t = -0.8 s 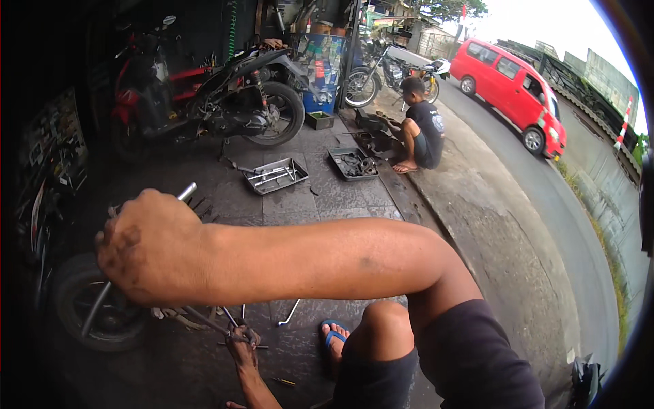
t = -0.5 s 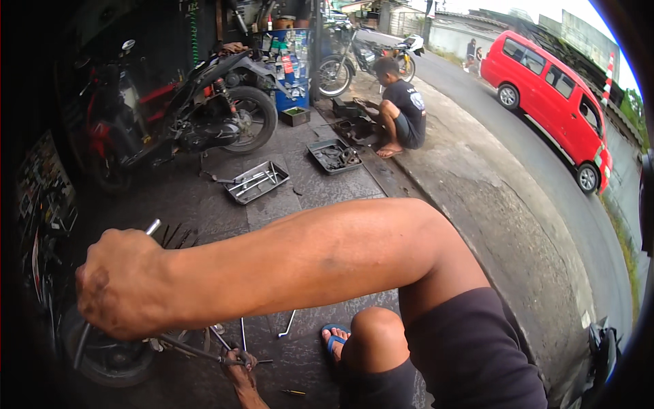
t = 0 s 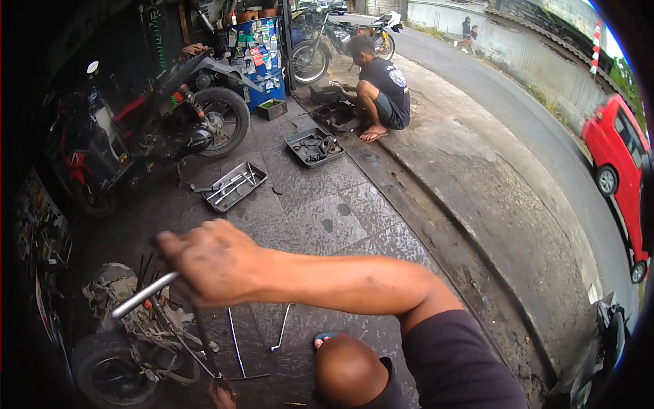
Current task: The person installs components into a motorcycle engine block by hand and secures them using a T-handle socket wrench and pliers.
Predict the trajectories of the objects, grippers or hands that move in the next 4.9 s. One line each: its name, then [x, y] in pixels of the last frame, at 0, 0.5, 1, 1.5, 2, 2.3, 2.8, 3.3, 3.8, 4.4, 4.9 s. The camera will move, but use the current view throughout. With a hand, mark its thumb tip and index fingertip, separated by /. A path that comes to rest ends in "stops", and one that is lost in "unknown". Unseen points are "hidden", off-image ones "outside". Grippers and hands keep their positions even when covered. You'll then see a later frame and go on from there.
long T-handle socket wrench with extension: [184, 343] [181, 336] [185, 343] [194, 344] [210, 366] [234, 394] outside [224, 352] [195, 346] [189, 344] [194, 342]
slim chrome T-handle socket wrench: [201, 327] [280, 334] [306, 309] [299, 321] stops
left hand: [216, 378]/[222, 385] [229, 381]/[226, 387] [225, 381]/[225, 389] [233, 369]/[245, 377] [263, 398]/[267, 408] [258, 399]/[263, 408] [275, 402]/outside [262, 406]/[262, 396] [219, 398]/[219, 384] [262, 395]/[249, 383] [250, 398]/[246, 392]
right hand: [186, 269]/[168, 234] [314, 281]/[302, 276] [334, 267]/[327, 266] [329, 274]/[335, 267] [250, 233]/[255, 220] [246, 236]/[252, 221] [246, 237]/[254, 219] [249, 220]/[253, 223] [251, 383]/[246, 379] [245, 404]/[242, 394] [228, 393]/[226, 357]

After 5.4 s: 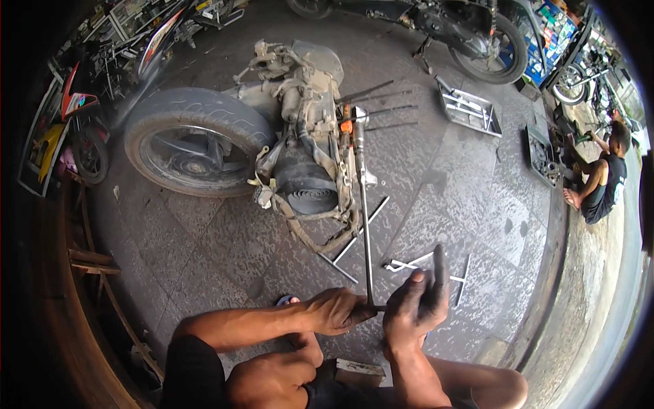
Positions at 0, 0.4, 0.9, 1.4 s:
left hand: [373, 319]/[360, 311] [374, 310]/[356, 302] [263, 275]/[292, 295] [301, 321]/[307, 314]
right hand: [421, 272]/[439, 248] [393, 312]/[395, 291] [363, 300]/[385, 309] [368, 316]/[380, 298]

